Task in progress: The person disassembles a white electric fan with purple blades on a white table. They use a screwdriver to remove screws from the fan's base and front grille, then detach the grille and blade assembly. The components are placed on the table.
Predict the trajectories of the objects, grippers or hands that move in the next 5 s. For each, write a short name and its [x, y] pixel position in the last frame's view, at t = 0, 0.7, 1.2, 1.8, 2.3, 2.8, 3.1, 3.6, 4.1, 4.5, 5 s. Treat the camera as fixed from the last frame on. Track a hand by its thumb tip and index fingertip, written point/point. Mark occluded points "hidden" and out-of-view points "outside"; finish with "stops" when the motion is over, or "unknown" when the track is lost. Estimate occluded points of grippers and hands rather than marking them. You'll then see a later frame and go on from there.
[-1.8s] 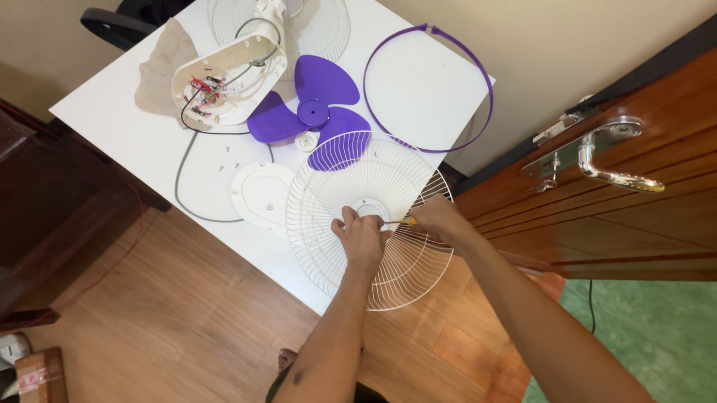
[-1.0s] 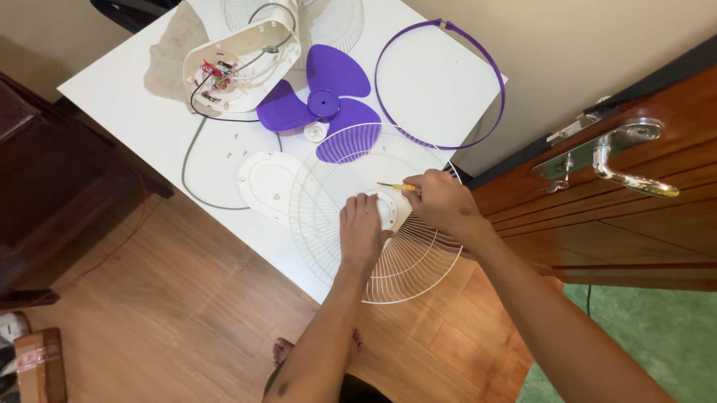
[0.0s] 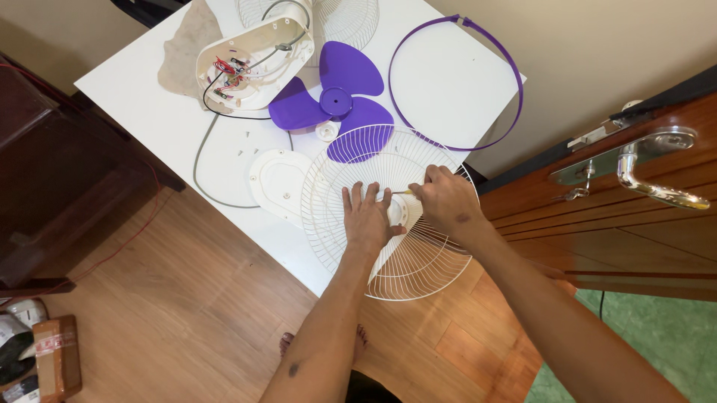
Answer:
orange-handled screwdriver: [408, 191] hidden hidden [418, 206] [387, 198] [382, 205] [382, 204] [379, 203] [372, 201] [367, 200] hidden
left hand: [404, 236]/[387, 191] [403, 235]/[388, 190] [400, 236]/[383, 187] [378, 234]/[363, 188] [384, 239]/[360, 202] stops
right hand: [422, 194]/[412, 189] [405, 193]/[406, 194] [400, 184]/[400, 180] [425, 206]/[426, 205] [391, 205]/[389, 197] [386, 206]/[381, 201] [386, 207]/[380, 200] [385, 204]/[380, 203] [370, 200]/[374, 193] [367, 197]/[371, 180] [361, 194]/[357, 180]

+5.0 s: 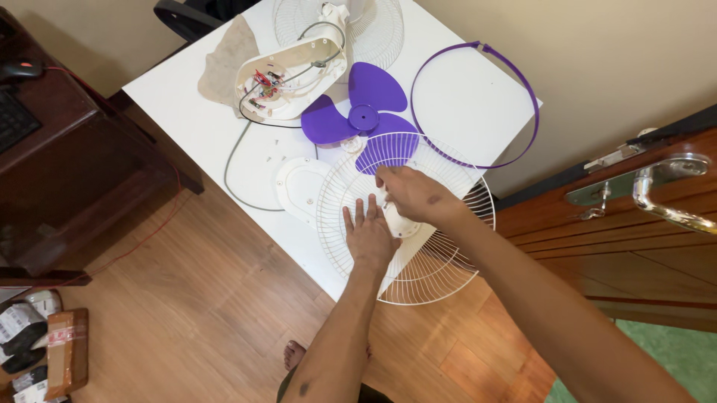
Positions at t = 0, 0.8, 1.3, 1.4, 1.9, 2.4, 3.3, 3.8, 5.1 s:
white wire front fan grille: [406, 218] [407, 216] [406, 217] [406, 218] [403, 218] [400, 215] [400, 211] [382, 196] [463, 112]
orange-handled screwdriver: hidden hidden hidden hidden hidden [390, 204] [498, 227] [525, 204] [534, 156]
left hand: [399, 242]/[377, 204] [400, 241]/[377, 203] [402, 241]/[378, 202] [402, 242]/[378, 202] [400, 241]/[377, 204] [400, 239]/[374, 205] [325, 233]/[327, 224] [301, 220]/[258, 189] [416, 126]/[403, 123]
right hand: [386, 196]/[382, 183] [381, 198]/[381, 181] [387, 200]/[388, 183] [386, 204]/[384, 189] [389, 198]/[387, 184] [391, 191]/[410, 202] [488, 240]/[499, 239] [490, 217]/[487, 203] [507, 142]/[511, 147]

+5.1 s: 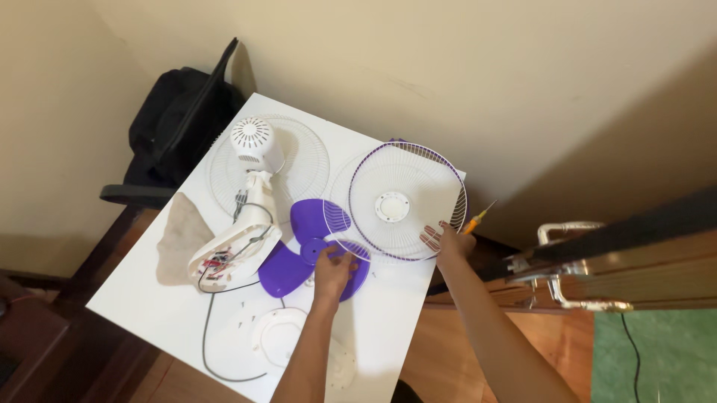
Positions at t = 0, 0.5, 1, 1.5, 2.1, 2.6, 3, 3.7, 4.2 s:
orange-handled screwdriver: [474, 223] [449, 202] [328, 220] [311, 264] [358, 304] [360, 316] stops
white oval base cover plate: [289, 341] [289, 341] [289, 341] [289, 341] [290, 345] [287, 340] [280, 334] [244, 298] [254, 262]
left hand: [349, 255]/[338, 248] [361, 240]/[357, 233] [308, 239]/[311, 234] [246, 275]/[250, 269] [262, 346]/[266, 332] [225, 375]/[228, 364] [191, 382]/[197, 368] [186, 318]/[193, 301] [178, 287]/[177, 270]
right hand: [442, 226]/[449, 225] [438, 204]/[460, 204] [320, 224]/[335, 231] [300, 271]/[309, 261] [339, 320]/[356, 316] [268, 377]/[295, 338] [264, 390]/[289, 322] [169, 327]/[172, 299] [235, 263]/[247, 253]

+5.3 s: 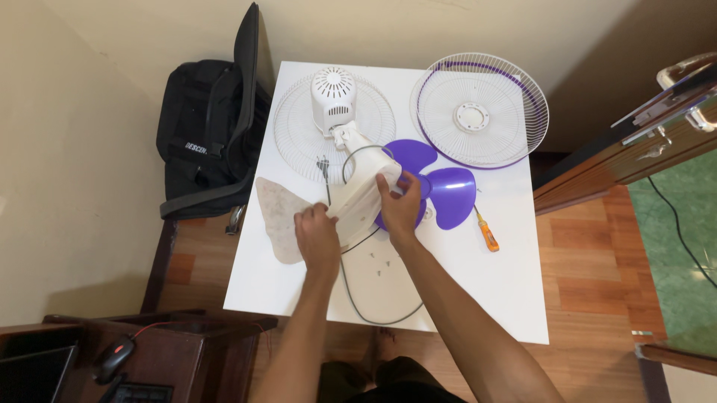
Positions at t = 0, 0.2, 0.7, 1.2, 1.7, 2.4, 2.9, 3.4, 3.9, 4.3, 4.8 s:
white oval base cover plate: [362, 209] [362, 210] [363, 204] [366, 189] [377, 191] [385, 181] [385, 181] [386, 180] [372, 185] [365, 186] [363, 192]
small metal screw: hidden hidden hidden [383, 245] [395, 207] [395, 155] [393, 152] [394, 154] [370, 207] [353, 207] [345, 204]
left hand: [332, 220]/[326, 208] [334, 224]/[326, 206] [333, 222]/[327, 210] [345, 218]/[323, 190] [387, 175]/[373, 136] [385, 165]/[394, 139] [386, 165]/[395, 139] [387, 165]/[395, 138] [361, 201]/[336, 154] [344, 211]/[339, 186] [342, 217]/[339, 193]
right hand: [381, 177]/[402, 173] [377, 175]/[398, 160] [373, 178]/[397, 160] [386, 246]/[386, 240] [393, 212]/[396, 206] [397, 160]/[399, 154] [394, 154]/[398, 150] [395, 155]/[398, 151] [370, 208]/[373, 205] [351, 213]/[354, 207] [345, 211]/[348, 204]

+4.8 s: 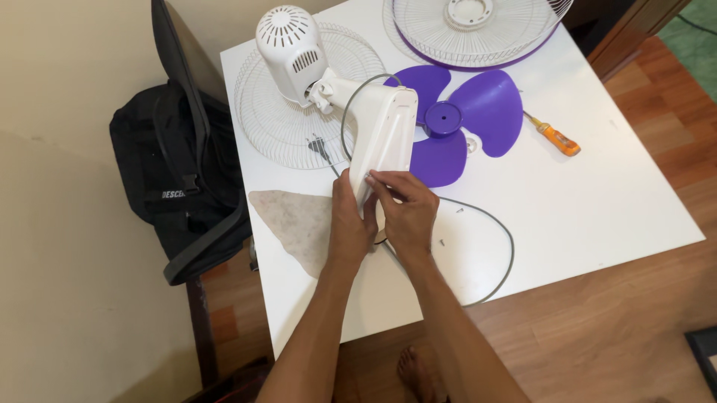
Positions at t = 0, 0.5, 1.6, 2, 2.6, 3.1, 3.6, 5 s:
small metal screw: hidden hidden hidden hidden hidden [422, 227] [418, 209] [410, 168]
left hand: [372, 195]/[354, 165] [371, 196]/[352, 165] [374, 195]/[350, 164] [374, 194]/[349, 165] [372, 189]/[354, 166] [382, 196]/[354, 166] [372, 194]/[347, 163] [387, 186]/[354, 174]
right hand: [373, 182]/[374, 172] [371, 183]/[368, 173] [367, 177]/[370, 172] [366, 172]/[369, 173] [363, 177]/[367, 182] [369, 170]/[372, 174] [417, 206]/[421, 206] [414, 169]/[416, 172]

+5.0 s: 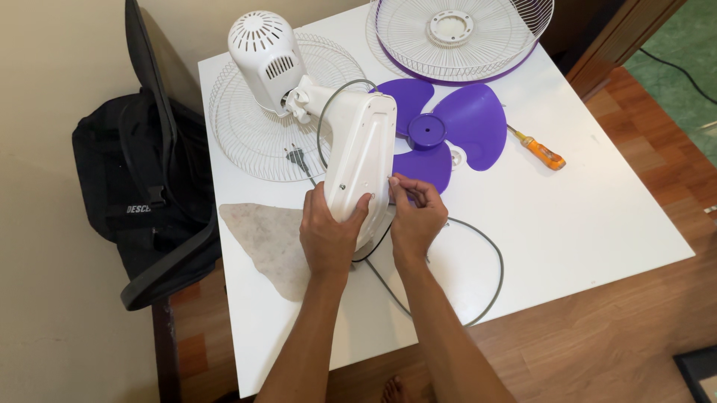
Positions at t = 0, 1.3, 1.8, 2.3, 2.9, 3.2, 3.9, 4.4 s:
small metal screw: [443, 223] [443, 223] [443, 223] [444, 224] [370, 246] [344, 254] [328, 255] [328, 261]
left hand: [368, 197]/[333, 184] [367, 197]/[331, 185] [368, 196]/[330, 186] [368, 199]/[331, 187] [349, 243]/[311, 205] [347, 248]/[297, 219] [338, 248]/[295, 214] [340, 251]/[301, 219]
right hand: [396, 180]/[399, 183] [389, 175]/[391, 180] [389, 174]/[390, 181] [447, 225]/[449, 220] [370, 249]/[374, 239] [349, 257]/[352, 247] [335, 253]/[340, 254] [338, 256]/[338, 249]

